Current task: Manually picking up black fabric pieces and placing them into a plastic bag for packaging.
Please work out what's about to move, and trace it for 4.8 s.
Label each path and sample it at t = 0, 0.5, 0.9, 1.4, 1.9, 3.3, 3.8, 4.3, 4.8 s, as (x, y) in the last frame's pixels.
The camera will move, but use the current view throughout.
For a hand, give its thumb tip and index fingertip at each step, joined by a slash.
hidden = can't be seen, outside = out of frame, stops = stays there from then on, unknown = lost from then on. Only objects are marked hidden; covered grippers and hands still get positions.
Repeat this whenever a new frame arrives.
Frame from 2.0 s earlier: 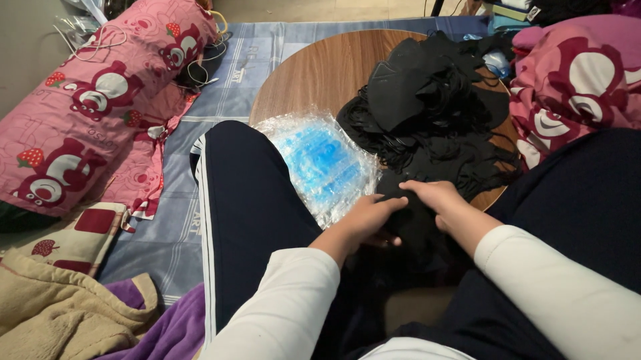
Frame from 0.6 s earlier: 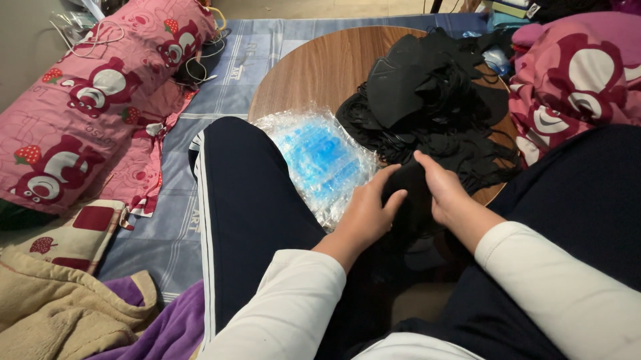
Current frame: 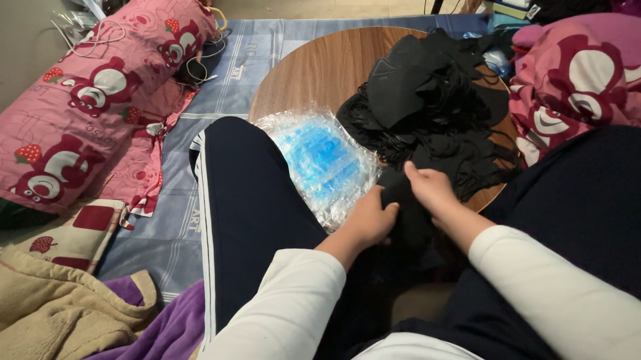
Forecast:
stack of black fabric masks: (406, 205) (398, 201) (395, 201) (387, 188) (373, 173) (381, 173) (388, 175) (405, 197) (407, 201)
black fabric mask: (441, 165) (438, 173) (434, 174) (434, 176) (415, 167) (387, 166) hidden hidden hidden
left hand: (396, 204)/(386, 197) (385, 202)/(375, 199) (383, 201)/(374, 200) (377, 186)/(369, 184) (359, 168)/(355, 173) (353, 156)/(357, 159) (385, 177)/(373, 164) (404, 192)/(391, 165) (402, 197)/(394, 166)
right hand: (406, 165)/(411, 175) (424, 188)/(438, 174) (434, 184)/(448, 185) (470, 171)/(489, 179) (433, 130)/(434, 120) (399, 168)/(399, 169) (405, 157)/(415, 149) (405, 155)/(410, 164) (403, 156)/(410, 168)

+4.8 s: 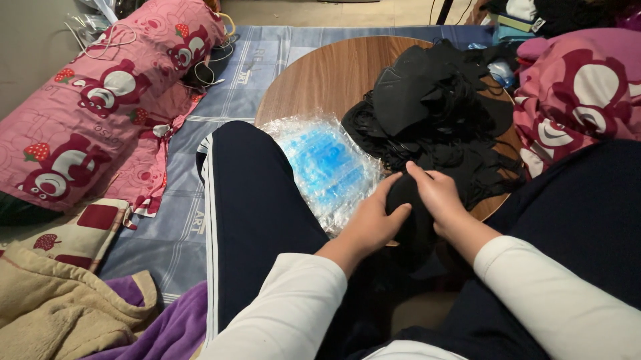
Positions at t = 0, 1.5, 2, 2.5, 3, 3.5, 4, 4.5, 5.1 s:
stack of black fabric masks: (412, 207) (380, 185) (372, 178) (370, 177) (348, 173) (351, 171) (370, 173) (375, 164) (376, 164)
black fabric mask: hidden (437, 169) (427, 165) (431, 166) (418, 195) (420, 185) (380, 163) hidden hidden
left hand: (407, 204)/(399, 172) (367, 179)/(353, 171) (360, 173)/(345, 166) (359, 175)/(344, 169) (337, 171)/(321, 168) (338, 169)/(323, 168) (350, 164)/(353, 164) (342, 162)/(354, 161) (343, 162)/(352, 161)
right hand: (408, 162)/(414, 174) (422, 191)/(421, 190) (416, 171)/(434, 166) (451, 146)/(474, 129) (431, 175)/(449, 178) (445, 163)/(454, 159) (389, 172)/(378, 168) (380, 188)/(358, 188) (380, 193)/(358, 192)

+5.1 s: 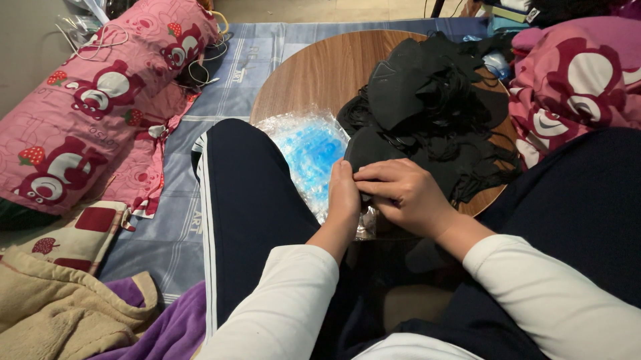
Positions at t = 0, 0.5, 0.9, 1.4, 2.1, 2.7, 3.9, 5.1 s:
stack of black fabric masks: (373, 160) (369, 162) (403, 191) (403, 197) (344, 169) (367, 166) (374, 161) (401, 192)
black fabric mask: hidden hidden hidden hidden (415, 170) (374, 159) hidden hidden
left hand: (340, 159)/(349, 157) (354, 164)/(352, 160) (390, 180)/(390, 174) (394, 191)/(385, 185) (328, 169)/(322, 175) (358, 160)/(352, 162) (358, 162)/(357, 163) (389, 178)/(380, 164)
right hand: (377, 188)/(355, 188) (381, 184)/(368, 185) (417, 149)/(409, 156) (412, 156)/(405, 169) (436, 171)/(450, 166) (379, 166)/(380, 159) (363, 190)/(365, 190) (409, 153)/(407, 174)

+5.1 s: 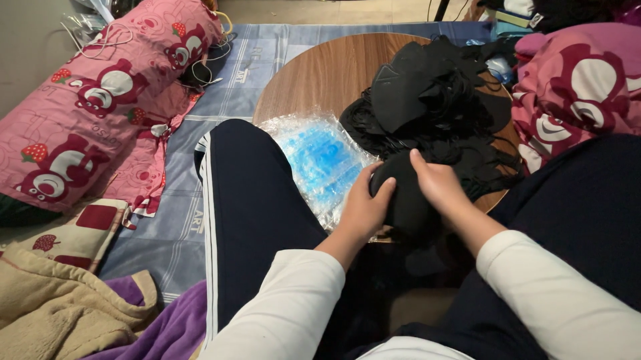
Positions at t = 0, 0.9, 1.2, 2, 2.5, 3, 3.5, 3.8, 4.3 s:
stack of black fabric masks: (404, 192) (402, 190) (405, 178) (417, 159) (419, 151) (410, 168) (418, 147) (419, 144) (398, 168)
clear plastic bag: hidden hidden hidden (341, 168) (364, 160) (365, 170) (381, 156) (376, 161) (378, 171)
left hand: (391, 178)/(383, 164) (393, 180)/(384, 183) (382, 159)/(382, 172) (346, 184)/(335, 191) (365, 175)/(360, 161) (357, 169)/(363, 146) (398, 178)/(387, 175) (371, 158)/(370, 158) (364, 169)/(350, 163)
right hand: (411, 153)/(409, 174) (402, 162)/(405, 168) (411, 169)/(414, 154) (431, 152)/(438, 143) (436, 145)/(442, 139) (423, 154)/(411, 141) (434, 139)/(430, 141) (436, 135)/(431, 135) (410, 154)/(403, 147)

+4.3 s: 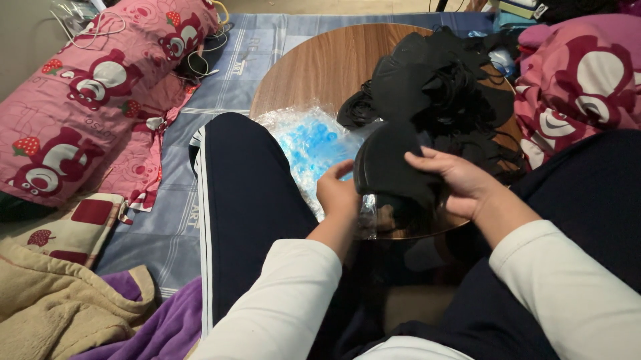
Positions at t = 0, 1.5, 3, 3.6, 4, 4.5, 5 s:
stack of black fabric masks: (397, 168) (408, 190) (393, 177) (387, 172) (386, 169) (378, 170) (398, 173)
clear plastic bag: (377, 170) (400, 183) (383, 167) (396, 172) (395, 170) (388, 173) (402, 177)
left hand: (363, 168)/(348, 162) (360, 167)/(360, 150) (370, 162)/(357, 172) (406, 186)/(387, 192) (388, 170)/(371, 179) (386, 174)/(364, 182) (391, 184)/(379, 186)
right hand: (409, 154)/(402, 146) (414, 177)/(408, 166) (412, 168)/(416, 164) (412, 162)/(424, 162) (417, 160)/(431, 164) (423, 171)/(424, 164) (460, 182)/(464, 174)

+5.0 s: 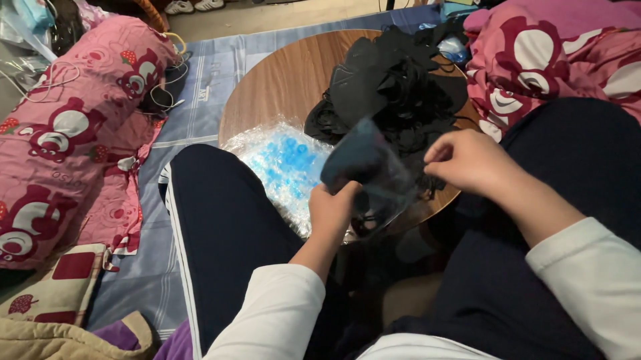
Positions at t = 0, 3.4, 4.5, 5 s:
left hand: (360, 184)/(351, 188) (393, 191)/(365, 163) stops

